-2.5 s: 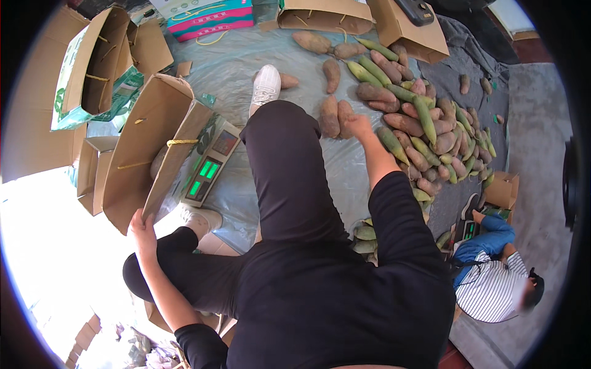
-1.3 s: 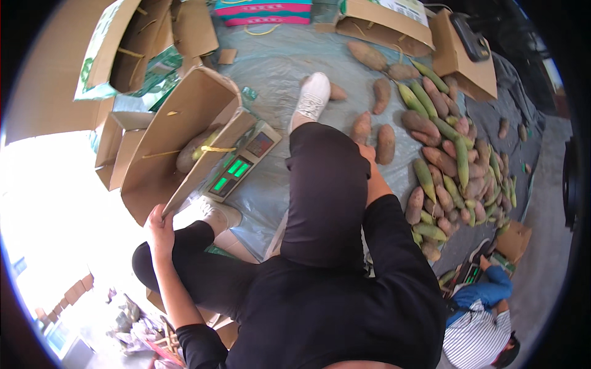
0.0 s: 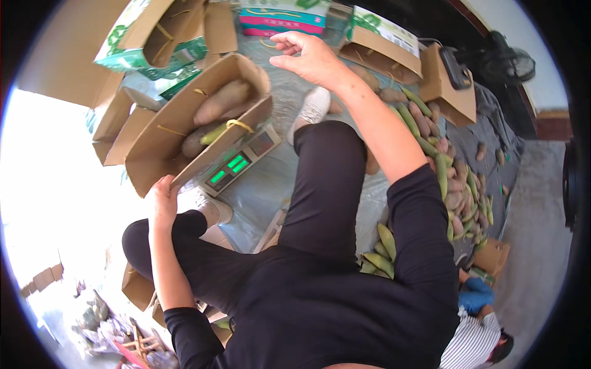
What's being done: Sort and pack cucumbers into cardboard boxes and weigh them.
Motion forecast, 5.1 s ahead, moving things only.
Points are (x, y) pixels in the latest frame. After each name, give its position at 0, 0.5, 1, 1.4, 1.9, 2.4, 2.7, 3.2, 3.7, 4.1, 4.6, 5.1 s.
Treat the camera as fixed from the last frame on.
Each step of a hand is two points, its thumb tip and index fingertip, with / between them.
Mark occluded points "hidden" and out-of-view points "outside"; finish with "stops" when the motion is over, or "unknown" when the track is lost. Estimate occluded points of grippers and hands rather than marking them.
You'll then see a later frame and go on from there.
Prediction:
thick green cucumber-like vegetable: (387, 242) (387, 242) (387, 242) (387, 242) (387, 242) (388, 243) (384, 241) (377, 240) (371, 236) (361, 223) (381, 173) (382, 81)
left hand: (176, 188)/(174, 182) (167, 192)/(166, 186) (172, 182)/(169, 175) (167, 181)/(164, 176) (163, 182)/(157, 172) (163, 182)/(155, 172) (160, 185)/(153, 174) (167, 184)/(162, 174) (169, 184)/(166, 177) stops
right hand: (276, 62)/(276, 41) (365, 167)/(366, 166) (340, 239)/(341, 236) (373, 235)/(374, 236) (391, 257)/(401, 253) (388, 262)/(399, 258) (382, 261)/(394, 256) (364, 257)/(376, 257) (363, 238)/(359, 243) (359, 227)/(354, 231) (383, 187)/(375, 186) (399, 117)/(376, 108)

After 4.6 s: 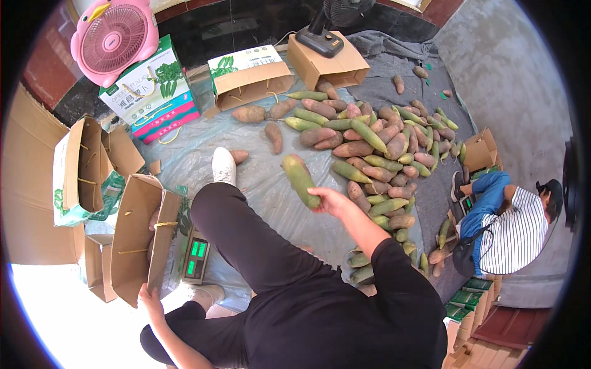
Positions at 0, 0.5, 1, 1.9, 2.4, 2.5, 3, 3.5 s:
thick green cucumber-like vegetable: (301, 181) (190, 137) (165, 233) (152, 245) stops
right hand: (309, 190)/(306, 194) (212, 152)/(202, 157) (165, 244)/(168, 253) (168, 204)/(160, 197) (316, 191)/(316, 187) (331, 198)/(333, 195) (366, 197)/(373, 193) (361, 198)/(370, 195)

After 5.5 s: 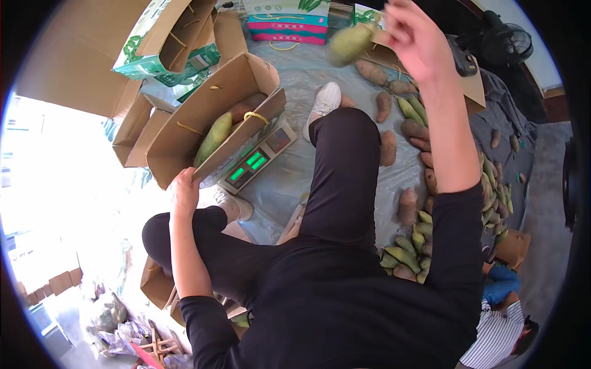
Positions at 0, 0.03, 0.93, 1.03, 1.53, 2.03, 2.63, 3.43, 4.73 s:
tapered green cucumber-like vegetable: (351, 43) (339, 41) hidden hidden hidden hidden hidden hidden hidden
mottled pink sweet potato: (407, 207) (407, 207) (407, 207) (407, 207) (407, 207) (403, 204) (406, 205) (404, 203) (369, 202)
left hand: (199, 180)/(196, 171) (199, 180)/(196, 170) (196, 177)/(194, 169) (196, 177)/(191, 167) (180, 181)/(175, 172) (186, 180)/(182, 171) (190, 167)/(186, 163) (179, 167)/(177, 164) (185, 167)/(182, 164)
right hand: (398, 18)/(389, 12) (389, 3)/outside (367, 67)/(361, 60) (391, 95)/(387, 89) (359, 225)/(359, 223) (398, 215)/(397, 215) (404, 216)/(407, 214) (400, 211)/(413, 207) (371, 199)/(382, 192)

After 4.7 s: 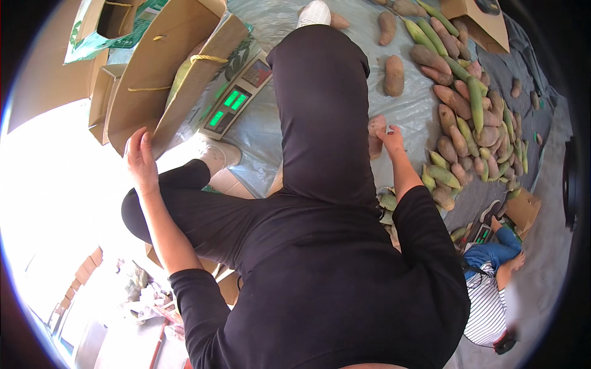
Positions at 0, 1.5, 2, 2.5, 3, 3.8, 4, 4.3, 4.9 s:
left hand: (145, 134)/(144, 130) (156, 122)/(155, 117) (149, 132)/(147, 128) (139, 145)/(139, 138) (140, 135)/(141, 128) stops
right hand: (377, 133)/(390, 126) (376, 127)/(385, 128) (367, 122)/(379, 124) (355, 121)/(367, 125) (363, 128)/(376, 126) (429, 134)/(434, 128) (395, 136)/(400, 130) (377, 138)/(382, 131) (372, 143)/(378, 136)

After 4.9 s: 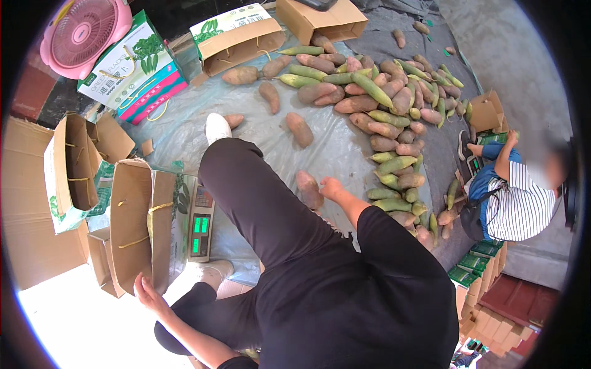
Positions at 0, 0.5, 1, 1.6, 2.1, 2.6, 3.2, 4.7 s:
brown oblong sweet potato: (298, 129) (298, 129) (298, 129) (298, 129) (298, 129) (298, 129) (301, 128) (241, 113)
left hand: (142, 279)/(141, 275) (142, 279)/(142, 274) (142, 279)/(141, 275) (131, 283)/(128, 279) (128, 281)/(125, 277) (130, 281)/(127, 278) (141, 280)/(134, 277) (141, 271)/(141, 270)
right hand: (321, 191)/(322, 183) (315, 194)/(316, 186) (319, 190)/(318, 185) (320, 189)/(321, 182) (343, 199)/(343, 193) (315, 183)/(319, 175) (279, 128)/(283, 122) (259, 122)/(259, 122)

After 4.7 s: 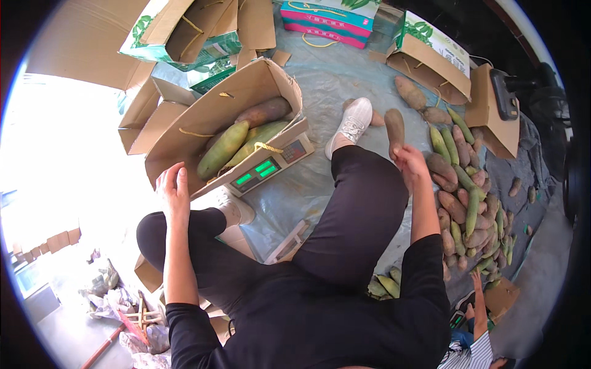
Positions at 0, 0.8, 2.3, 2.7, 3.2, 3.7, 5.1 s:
open cardboard box with yellow rope handles: (226, 131) (226, 131) (226, 131) (220, 136) (204, 139) (146, 185) hidden
thick green cucumber-like vegetable: (223, 149) (223, 149) (223, 149) (220, 152) (208, 154) (147, 196) hidden
tapered green cucumber-like vegetable: (257, 142) hidden hidden (246, 149) hidden hidden hidden
brown oblong sweet potato: (395, 132) (242, 142) (242, 142) (221, 138) (195, 147) (147, 179) hidden
left hand: (182, 169)/(181, 166) (174, 175)/(174, 168) (148, 176)/(145, 181) (173, 182)/(171, 186) (155, 179)/(156, 184) (111, 226)/(113, 228) (171, 192)/(171, 179)
right hand: (396, 151)/(394, 148) (259, 104)/(274, 80) (291, 77)/(318, 84) (299, 88)/(311, 87) (281, 90)/(291, 88) (169, 162)/(171, 157) (260, 160)/(257, 142)

